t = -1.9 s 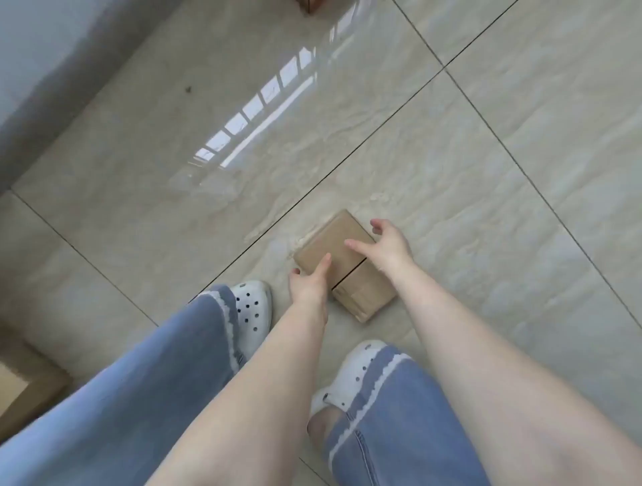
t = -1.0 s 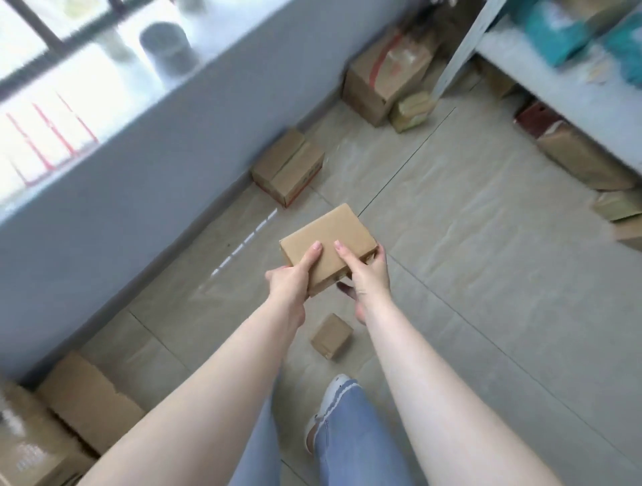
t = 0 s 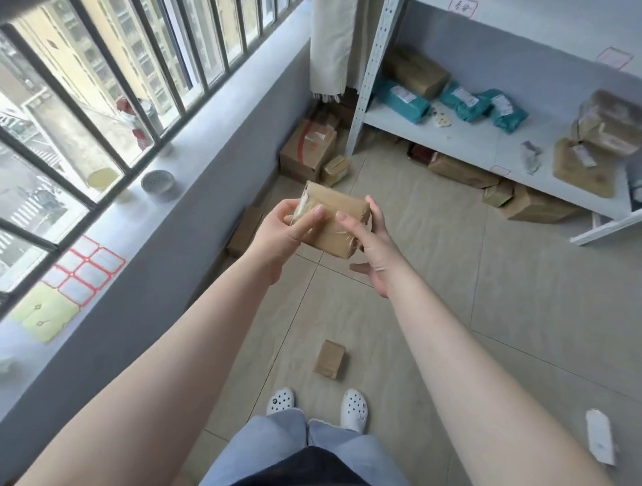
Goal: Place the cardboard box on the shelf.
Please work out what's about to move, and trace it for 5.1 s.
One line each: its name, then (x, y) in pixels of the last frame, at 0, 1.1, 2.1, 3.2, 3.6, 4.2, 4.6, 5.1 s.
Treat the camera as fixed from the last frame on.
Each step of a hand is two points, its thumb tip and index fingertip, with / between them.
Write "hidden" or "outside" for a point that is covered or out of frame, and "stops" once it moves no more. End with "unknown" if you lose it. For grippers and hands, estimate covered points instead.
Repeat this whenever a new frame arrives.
small cardboard box with white shipping label: (332, 219) (328, 213) (324, 196) (346, 199) (392, 215) (554, 233) (611, 220) (601, 132)
left hand: (331, 209)/(317, 207) (330, 198)/(305, 191) (323, 189)/(272, 213) (348, 213)/(318, 183) (393, 226)/(369, 193) (572, 247)/(517, 213) (625, 231)/(569, 204) (610, 138)/(568, 122)
right hand: (333, 215)/(363, 196) (344, 192)/(340, 202) (347, 201)/(346, 209) (354, 203)/(364, 197) (401, 219)/(409, 215) (579, 238)/(561, 233) outside/(615, 220) (624, 129)/(606, 134)

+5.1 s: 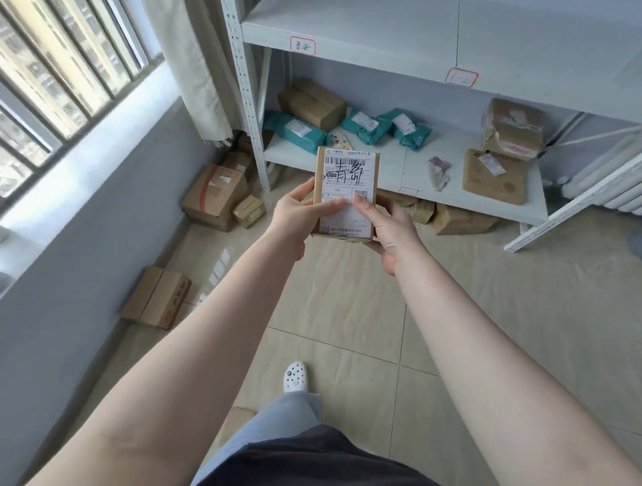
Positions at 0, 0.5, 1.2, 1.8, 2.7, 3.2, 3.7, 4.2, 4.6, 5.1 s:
small cardboard box with white shipping label: (346, 193) (343, 108) (349, 30) outside outside outside outside outside outside outside
left hand: (347, 202)/(326, 181) (346, 106)/(328, 102) (351, 28)/(337, 27) outside outside outside outside outside outside outside
right hand: (353, 194)/(361, 193) (349, 102)/(356, 110) (355, 20)/(358, 30) outside outside outside outside outside outside outside

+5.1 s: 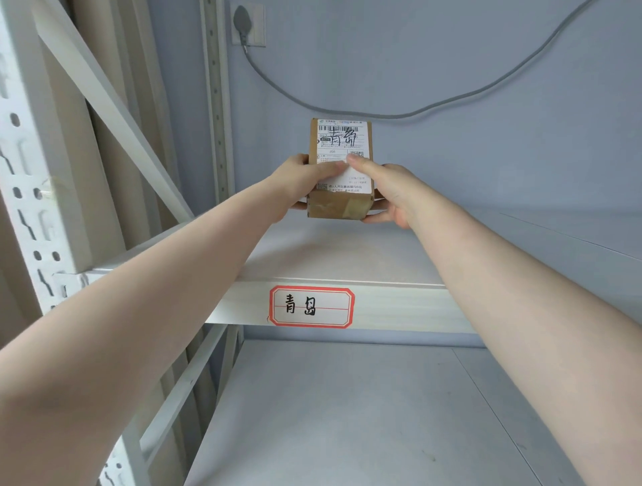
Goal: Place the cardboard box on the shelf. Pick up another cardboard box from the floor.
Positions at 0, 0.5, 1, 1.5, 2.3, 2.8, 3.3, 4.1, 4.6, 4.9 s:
small cardboard box with white shipping label: (341, 168) (336, 187) (342, 194) (338, 204) (340, 204) (340, 203) (341, 203) (341, 203) hidden hidden
left hand: (343, 163)/(334, 166) (336, 164)/(325, 182) (337, 191)/(321, 197) (331, 198)/(315, 201) (335, 199)/(313, 197) (336, 199)/(309, 195) (336, 186)/(304, 184) (152, 459)/(151, 456) unknown
right hand: (343, 158)/(348, 177) (344, 162)/(345, 184) (339, 198)/(349, 196) (331, 203)/(352, 206) (335, 201)/(353, 205) (335, 200)/(358, 202) (345, 189)/(380, 185) (244, 415)/(254, 422) unknown

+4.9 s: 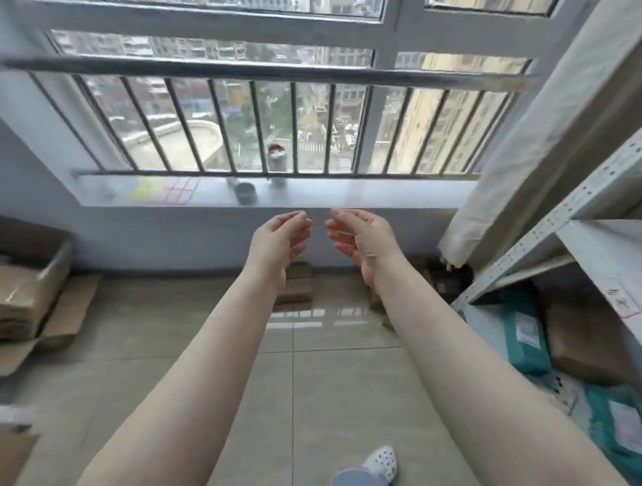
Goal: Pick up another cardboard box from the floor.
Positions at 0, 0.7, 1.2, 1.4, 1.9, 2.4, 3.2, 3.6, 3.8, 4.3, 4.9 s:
small cardboard box with scribbled label marked 618: hidden (188, 412) (188, 412) (188, 412) (188, 412) (188, 412) (191, 411) (195, 406) (196, 394) (182, 338) (82, 265)
left hand: (306, 216)/(308, 215) (28, 382)/(22, 384) (23, 335)/(19, 334) (26, 320)/(24, 319) (39, 329)/(46, 326) (91, 370)/(102, 366) (187, 404)/(192, 392) (192, 399)/(192, 390) (192, 387)/(193, 377) (176, 330)/(177, 320) (6, 254)/(137, 211)
right hand: (331, 212)/(332, 216) (81, 350)/(90, 353) (49, 316)/(63, 317) (50, 303)/(64, 305) (42, 333)/(40, 337) (93, 387)/(104, 398) (188, 410)/(190, 428) (194, 403)/(193, 408) (196, 391)/(193, 395) (170, 336)/(187, 345) (74, 250)/(112, 276)

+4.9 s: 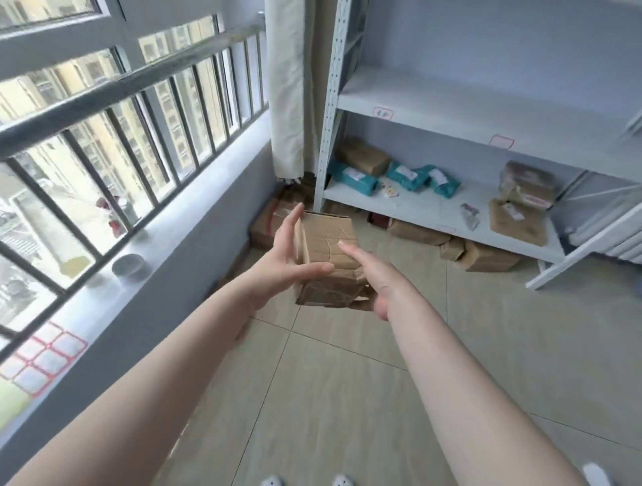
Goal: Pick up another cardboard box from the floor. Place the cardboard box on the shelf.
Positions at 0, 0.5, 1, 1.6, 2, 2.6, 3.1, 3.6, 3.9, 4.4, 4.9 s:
small cardboard box with scribbled label marked 618: (329, 260) (319, 246) (316, 241) (304, 239) (304, 227) (297, 251) (300, 218) (308, 224) (314, 220) (316, 221) (360, 202)
left hand: (337, 267)/(304, 204) (323, 247)/(302, 209) (312, 253)/(299, 211) (295, 218)/(301, 228) (304, 239)/(282, 224) (287, 255)/(270, 195) (300, 235)/(261, 218) (299, 233)/(296, 195) (307, 227)/(303, 202) (309, 222)/(305, 205) (357, 206)/(350, 192)
right hand: (335, 239)/(335, 255) (326, 250)/(326, 256) (326, 225)/(328, 222) (313, 236)/(322, 222) (315, 226)/(315, 232) (312, 243)/(325, 227) (313, 231)/(312, 228) (312, 234)/(323, 220) (313, 228)/(325, 216) (318, 224)/(331, 215) (363, 203)/(371, 198)

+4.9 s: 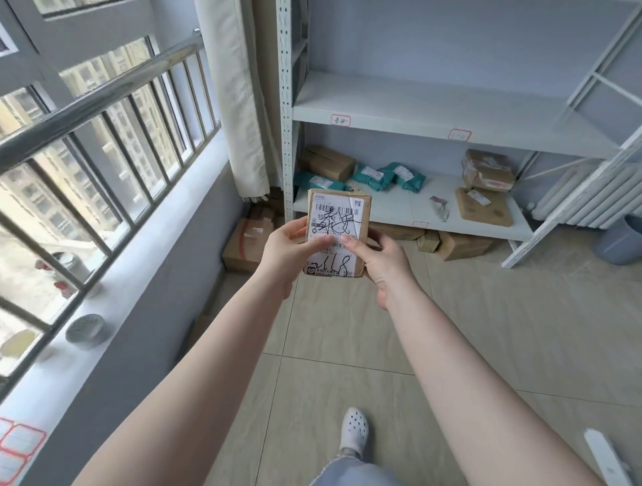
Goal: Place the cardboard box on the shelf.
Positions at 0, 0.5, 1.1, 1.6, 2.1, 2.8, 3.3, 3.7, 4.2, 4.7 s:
small cardboard box with scribbled label marked 618: (336, 233) (377, 156) (366, 111) (368, 86) (369, 75) (370, 73) (369, 78) stops
left hand: (333, 239)/(323, 223) (377, 157)/(369, 151) (364, 111)/(358, 110) (367, 85)/(361, 87) (369, 74)/(357, 80) (373, 74)/(362, 78) (368, 83)/(360, 79) stops
right hand: (340, 236)/(347, 226) (382, 154)/(386, 151) (368, 108)/(371, 109) (370, 82)/(372, 85) (372, 71)/(372, 74) (374, 72)/(372, 74) (370, 86)/(375, 84) stops

